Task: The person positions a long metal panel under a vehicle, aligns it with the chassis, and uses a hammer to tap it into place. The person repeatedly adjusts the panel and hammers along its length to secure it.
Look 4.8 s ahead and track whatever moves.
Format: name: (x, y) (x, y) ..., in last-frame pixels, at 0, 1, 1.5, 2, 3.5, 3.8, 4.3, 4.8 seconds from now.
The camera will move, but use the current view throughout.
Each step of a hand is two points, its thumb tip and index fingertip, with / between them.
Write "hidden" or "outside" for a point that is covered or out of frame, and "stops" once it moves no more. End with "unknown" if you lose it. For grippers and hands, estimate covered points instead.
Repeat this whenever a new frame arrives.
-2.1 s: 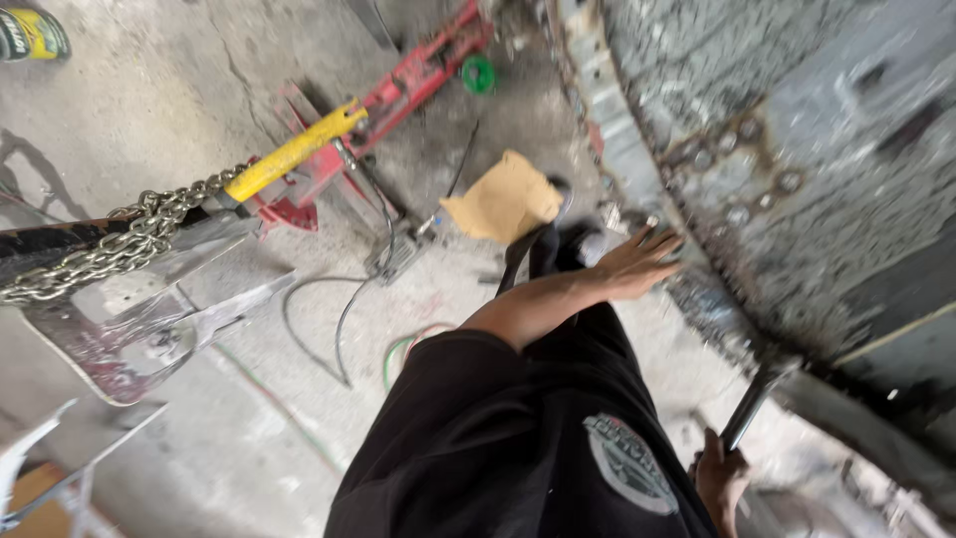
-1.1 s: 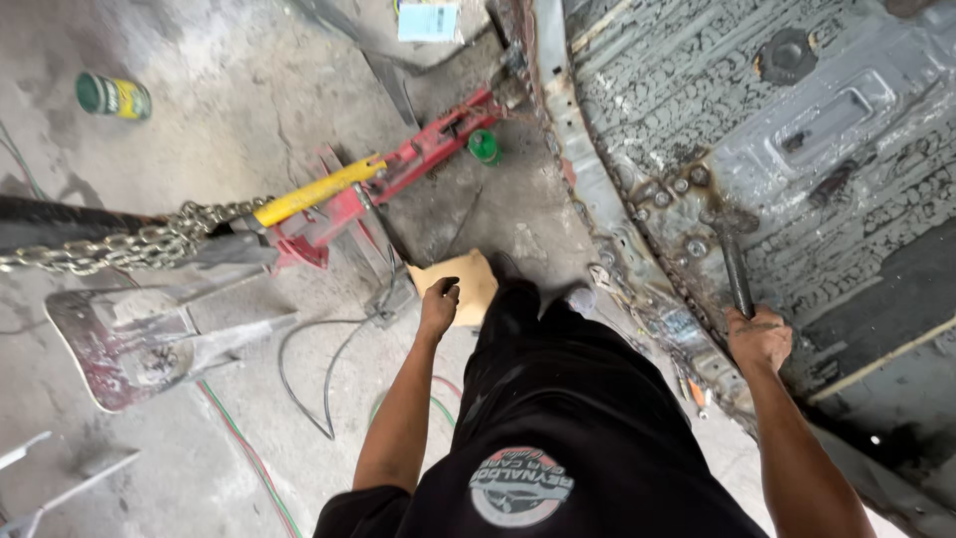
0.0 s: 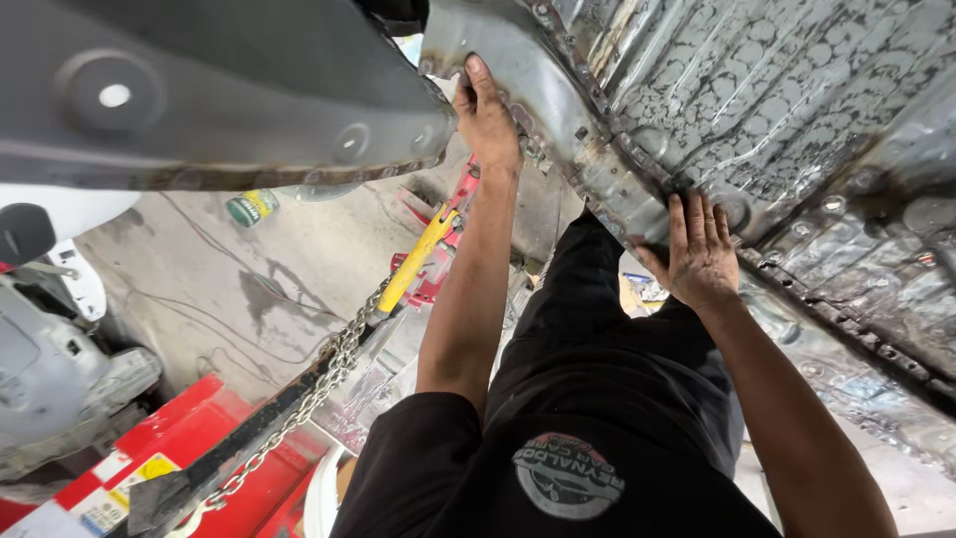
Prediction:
long gray metal panel: (627, 202) (615, 186) (625, 209) (672, 202) (624, 195) (618, 195) (636, 206) (629, 206)
left hand: (473, 62)/(490, 77) (513, 116)/(500, 109) unknown
right hand: (635, 247)/(675, 191) (642, 243)/(673, 186) (637, 237)/(664, 188) (628, 238)/(652, 189) (642, 233)/(678, 177) (640, 229)/(674, 171) (702, 201)/(719, 163) outside

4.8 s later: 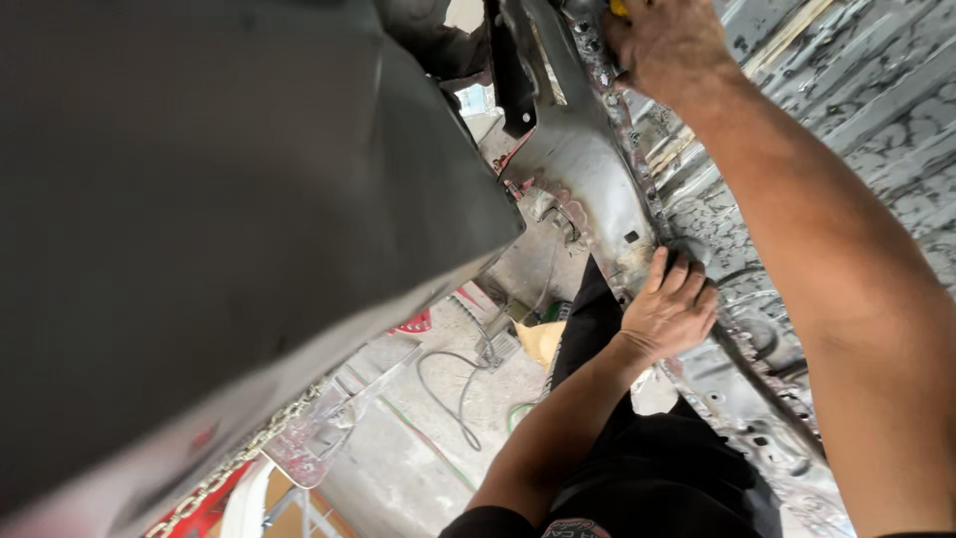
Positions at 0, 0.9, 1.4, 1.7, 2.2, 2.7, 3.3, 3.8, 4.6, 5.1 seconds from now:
steel hammer: outside outside outside (952, 436) (863, 369) (567, 262) (609, 284) (598, 266) (603, 320) (727, 338)
long gray metal panel: (657, 306) (665, 306) (667, 308) (660, 307) (667, 305) (671, 302) (671, 328) (660, 304) (671, 295) (661, 294)
yellow tape measure: (620, 9) outside stops
left hand: (712, 309)/(702, 288) (717, 309)/(707, 292) (715, 305)/(719, 276) (705, 309)/(711, 278) (716, 301)/(713, 274) (721, 289)/(720, 261) (642, 249)/(715, 247) (697, 265)/(711, 243) (720, 289)/(724, 255) (703, 306)/(709, 267)
right hand: (631, 91)/(610, 33) (743, 144)/(758, 99) (894, 430)/outside unknown

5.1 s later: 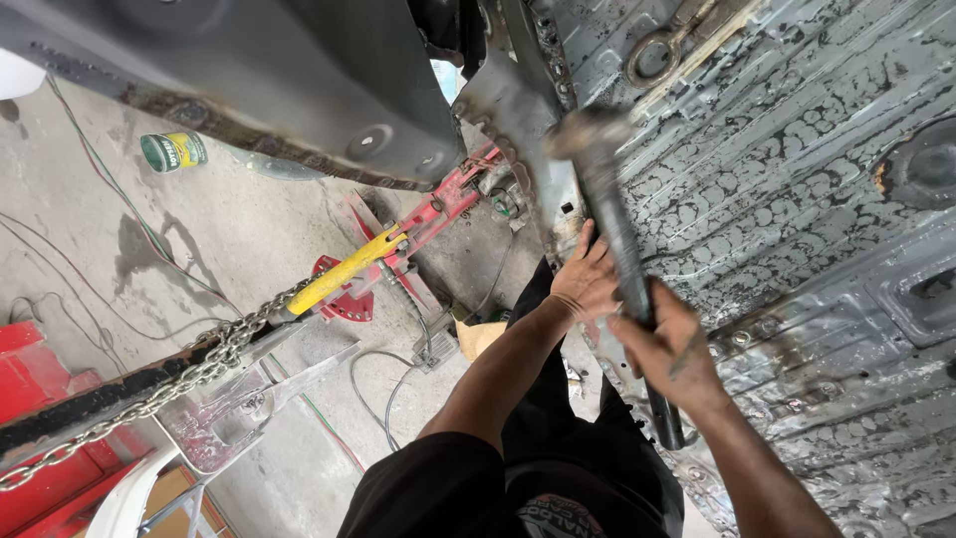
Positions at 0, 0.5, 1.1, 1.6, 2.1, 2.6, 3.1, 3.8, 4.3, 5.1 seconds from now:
steel hammer: (621, 251) (618, 187) (620, 153) (605, 154) (756, 274) (745, 272) (749, 302) stops
long gray metal panel: (589, 281) (588, 286) (590, 282) (595, 287) (601, 286) (607, 275) (609, 271) (590, 258) (594, 261) (592, 271)
left hand: (623, 295)/(631, 261) (614, 301)/(614, 292) (626, 288)/(628, 276) (628, 295)/(630, 280) (635, 283)/(639, 269) (637, 261)/(640, 252) (608, 249)/(595, 216) (561, 146)/(559, 149) (565, 151)/(564, 157) (565, 177)/(555, 177)
right hand: (608, 300)/(610, 292) (600, 225)/(604, 220) (608, 191)/(615, 189) (611, 211)/(613, 204) (759, 332)/(771, 328) (736, 356)/(770, 322) (633, 390)/(691, 327) (607, 381)/(674, 320) (613, 386)/(663, 319) (615, 457)/(642, 433)

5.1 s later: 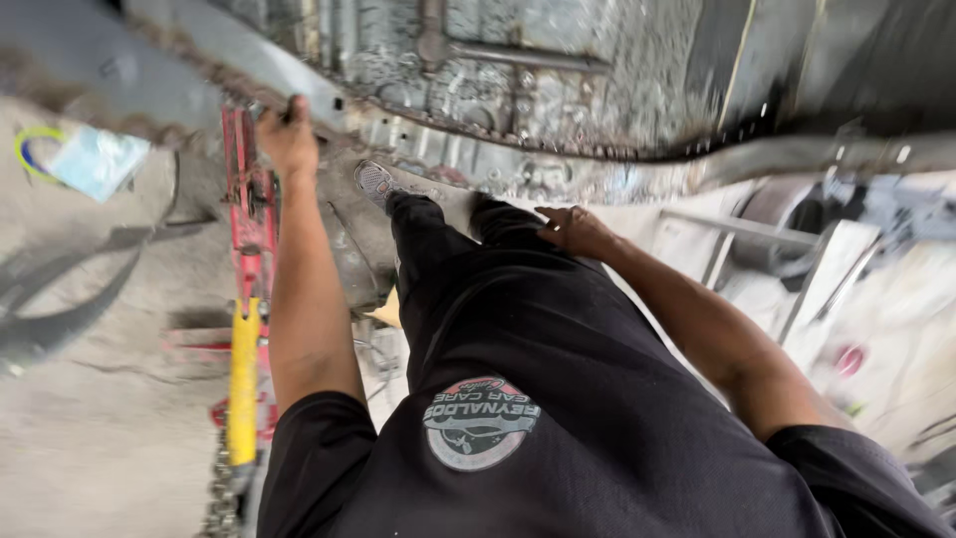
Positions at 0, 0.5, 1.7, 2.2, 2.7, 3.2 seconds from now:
long gray metal panel: (396, 138) (450, 161) (444, 173) (444, 176) (453, 162) (619, 195)
left hand: (299, 85)/(293, 98) (463, 180)/(453, 152) (488, 182)/(468, 150) (478, 180)/(471, 151) (477, 169)/(474, 136) (633, 215)/(644, 153)
right hand: (539, 232)/(536, 205) (596, 279)/(594, 267) (591, 312)/(585, 305) (579, 322)/(574, 316) (556, 341)/(554, 336) (549, 352)/(543, 346)

